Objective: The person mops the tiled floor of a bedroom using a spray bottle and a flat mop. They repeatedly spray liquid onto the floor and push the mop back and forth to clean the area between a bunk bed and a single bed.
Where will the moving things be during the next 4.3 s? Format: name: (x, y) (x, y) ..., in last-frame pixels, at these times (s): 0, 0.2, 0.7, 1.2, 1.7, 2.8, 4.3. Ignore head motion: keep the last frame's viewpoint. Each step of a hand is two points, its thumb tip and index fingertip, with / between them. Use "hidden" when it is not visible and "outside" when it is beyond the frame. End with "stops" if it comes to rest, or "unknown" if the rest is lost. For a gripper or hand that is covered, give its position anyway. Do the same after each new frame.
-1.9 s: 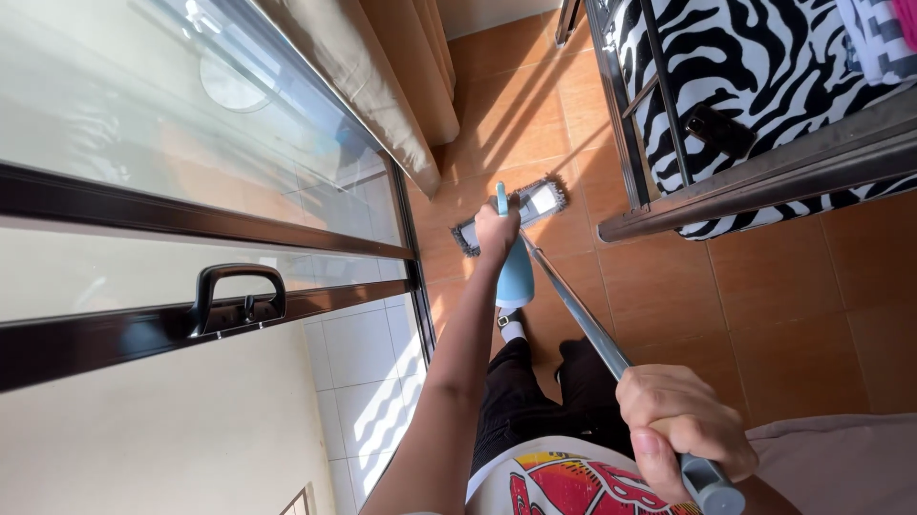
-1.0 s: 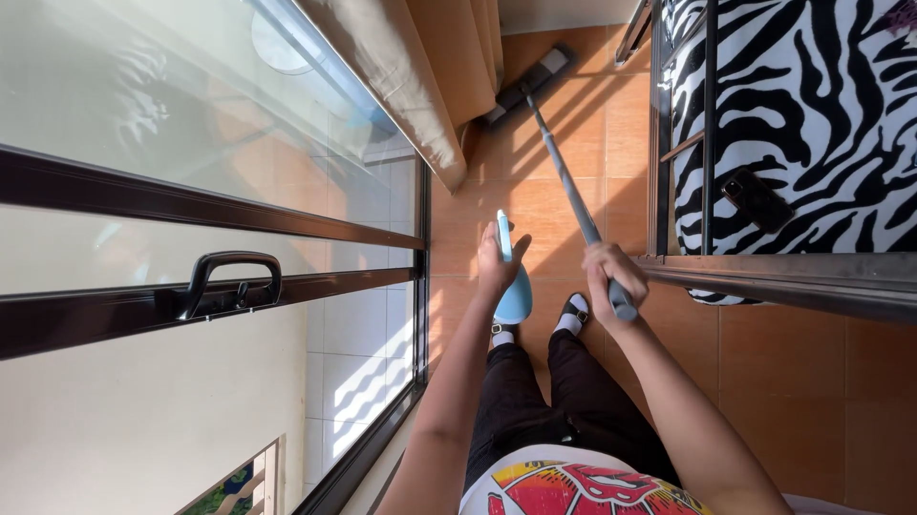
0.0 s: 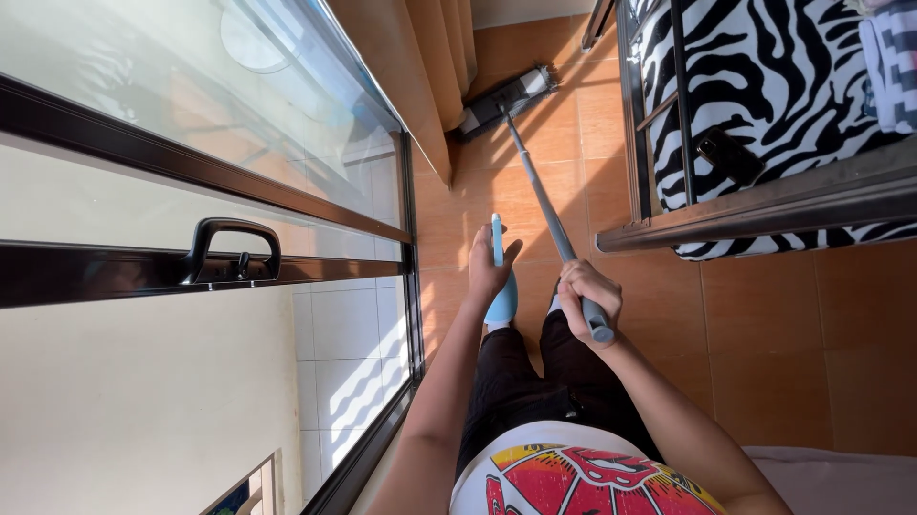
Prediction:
grey flat mop: (537, 183) (545, 198) (544, 210) (448, 320) (435, 371) (562, 416) outside
light blue spray bottle: (503, 286) (500, 286) (491, 289) (453, 356) (443, 380) (497, 378) outside
left hand: (521, 242)/(502, 227) (520, 245)/(500, 231) (512, 248)/(493, 233) (466, 315)/(449, 301) (456, 338)/(439, 321) (527, 348)/(511, 328) outside
right hand: (568, 281)/(579, 298) (636, 301)/(653, 322) (630, 285)/(636, 309) (503, 399)/(516, 418) (469, 458)/(479, 484) outside outside

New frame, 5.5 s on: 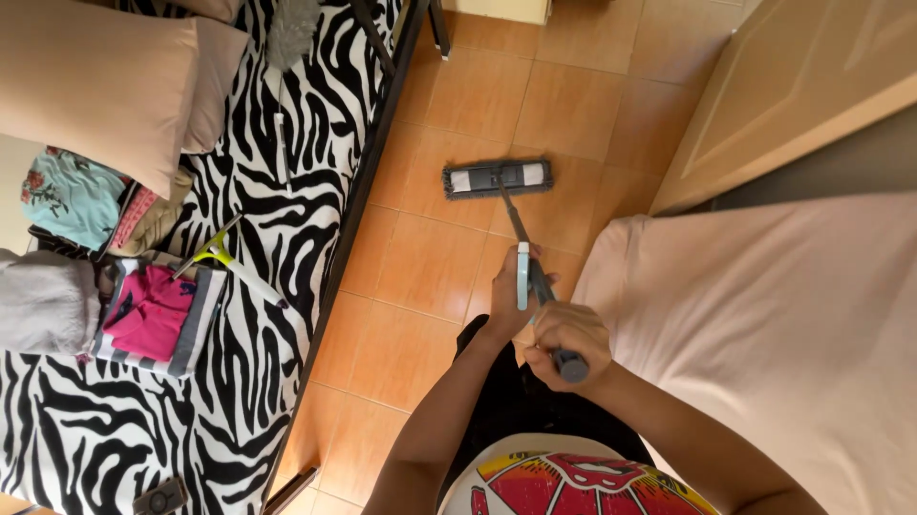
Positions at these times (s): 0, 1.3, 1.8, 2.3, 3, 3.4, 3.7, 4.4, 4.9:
grey flat mop: (520, 232) outside outside outside outside outside outside outside outside
light blue spray bottle: (524, 286) (500, 89) (524, 73) (516, 74) (512, 72) (486, 78) (493, 86) (520, 70) (508, 64)
left hand: (552, 274)/(533, 252) (516, 55)/(506, 52) (548, 11)/(539, 29) (537, 14)/(526, 33) (535, 28)/(525, 29) (506, 39)/(497, 38) (515, 52)/(506, 49) (549, 48)/(545, 34) (537, 43)/(532, 33)
right hand: (526, 332)/(551, 345) (549, 2)/(555, 17) outside outside (521, 2)/(546, 13) outside outside outside/(549, 5) outside

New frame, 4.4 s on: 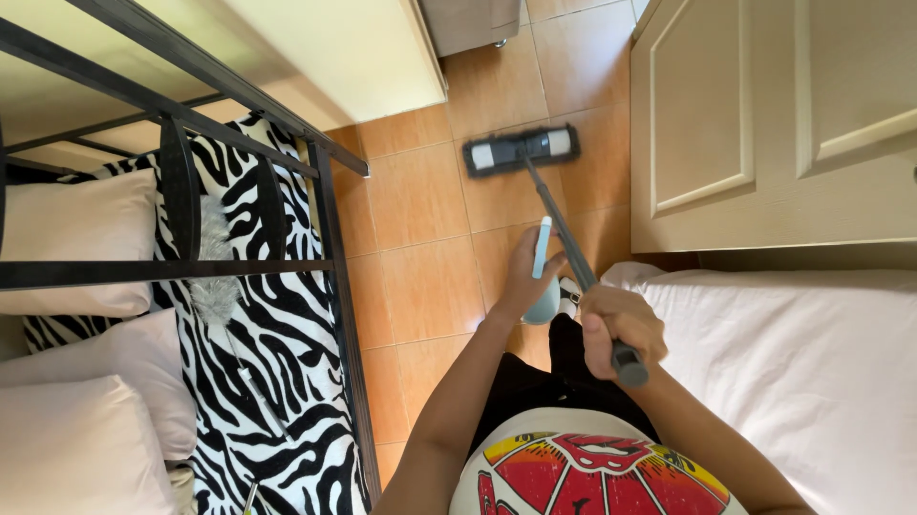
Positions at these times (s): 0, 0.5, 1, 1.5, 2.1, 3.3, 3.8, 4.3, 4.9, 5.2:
grey flat mop: (559, 223) (567, 165) (560, 118) (560, 167) (564, 276) (481, 225) (499, 219) (587, 374) (603, 393) (614, 443)
light blue spray bottle: (542, 286) (524, 280) (519, 267) (515, 272) (516, 295) (499, 291) (497, 282) (576, 350) (603, 402) (611, 426)
left hand: (568, 253)/(555, 230) (549, 246)/(536, 229) (542, 236)/(528, 221) (544, 242)/(531, 224) (546, 283)/(539, 259) (538, 288)/(524, 255) (531, 277)/(514, 242) (609, 335)/(580, 307) (639, 391)/(609, 355) (636, 410)/(611, 386)
right hand: (592, 307)/(604, 333) (577, 234)/(584, 252) (591, 200)/(593, 217) (571, 254)/(584, 276) (578, 351)/(581, 379) (509, 319)/(510, 342) (508, 303)/(517, 327) (642, 496)/(649, 507) outside outside

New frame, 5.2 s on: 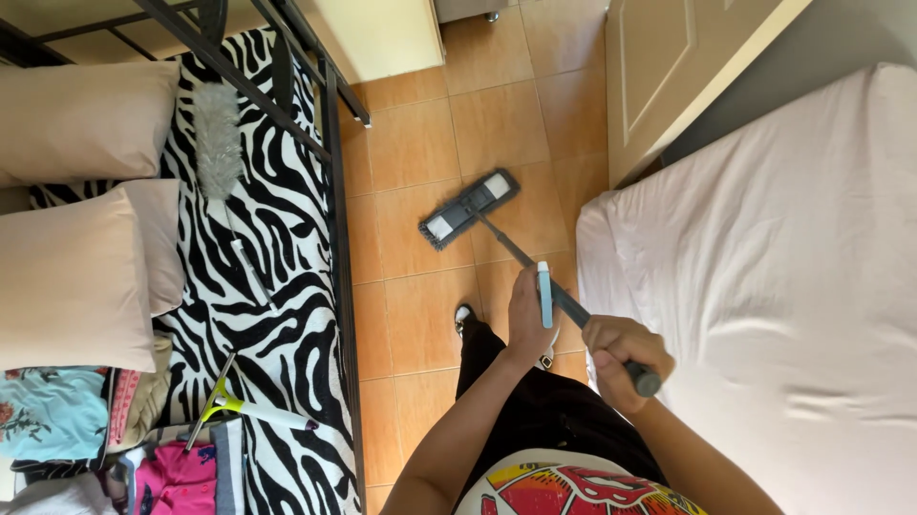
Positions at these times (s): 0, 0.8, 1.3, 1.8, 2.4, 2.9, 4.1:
grey flat mop: (526, 262) (512, 272) (504, 318) (509, 331) (505, 345) (531, 400) (595, 480)
light blue spray bottle: (546, 305) (533, 344) (504, 367) (484, 373) (501, 394) (512, 457) outside
left hand: (567, 291)/(546, 269) (547, 336)/(529, 307) (530, 352)/(497, 324) (506, 356)/(477, 331) (517, 375)/(493, 351) (530, 439)/(505, 413) (575, 503)/(550, 479)
right hand: (597, 351)/(612, 366) (553, 350)/(564, 367) (537, 398)/(551, 414) (556, 398)/(567, 418) (540, 421)/(549, 439) (555, 479)/(568, 498) outside

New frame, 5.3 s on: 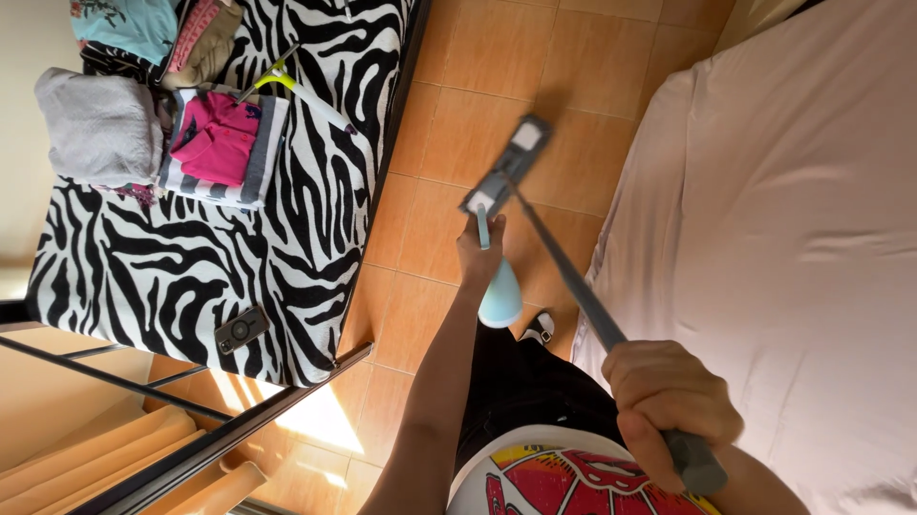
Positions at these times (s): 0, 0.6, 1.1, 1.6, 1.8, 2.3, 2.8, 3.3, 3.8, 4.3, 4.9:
grey flat mop: (560, 260) (504, 244) (485, 255) (493, 252) (496, 263) (490, 241) (471, 222) (476, 280) (490, 324) (523, 298) (572, 408)
light blue spray bottle: (497, 283) (476, 286) (457, 298) (464, 287) (466, 285) (459, 287) (442, 311) (445, 340) (460, 348) (489, 359) (550, 447)
left hand: (503, 216)/(492, 226) (479, 223)/(471, 229) (456, 235)/(451, 245) (466, 220)/(461, 230) (470, 217)/(463, 227) (470, 229)/(457, 229) (458, 256)/(446, 252) (471, 294)/(460, 285) (491, 334)/(478, 302) (521, 363)/(506, 322) (579, 455)/(564, 414)
right hand: (621, 391)/(641, 407) (558, 343)/(569, 356) (523, 353)/(535, 371) (554, 380)/(566, 396) (542, 395)/(552, 410) (515, 343)/(520, 356) (477, 306)/(486, 324) (485, 356)/(492, 375) (503, 413)/(504, 430) (521, 370)/(524, 388) (586, 499)/(589, 514)

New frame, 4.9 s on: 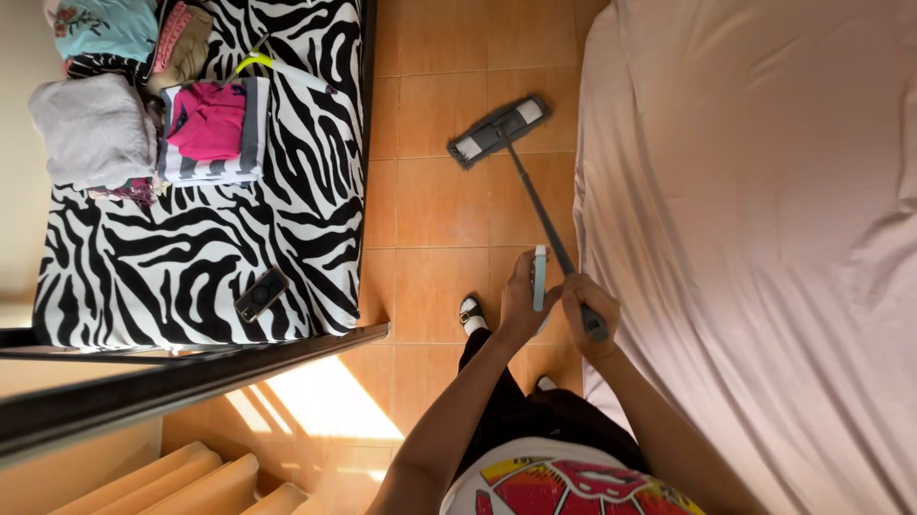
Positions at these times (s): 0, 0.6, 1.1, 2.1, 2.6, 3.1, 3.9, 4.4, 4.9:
grey flat mop: (542, 215) (564, 281) (575, 396) (505, 382) (434, 303) (349, 163) (401, 34) outside outside
light blue spray bottle: (539, 289) (573, 355) (550, 381) (532, 395) (489, 372) (393, 243) (425, 133) (490, 13) outside
left hand: (566, 290)/(545, 254) (579, 353)/(567, 325) (572, 362)/(548, 334) (543, 374)/(537, 356) (515, 349)/(481, 328) (400, 232)/(390, 220) (444, 121)/(440, 109) outside outside
right hand: (570, 293)/(575, 306) (591, 388)/(602, 404) (614, 488)/(631, 496) outside (503, 453)/(506, 442) (376, 276)/(385, 276) (407, 145)/(411, 146) outside outside

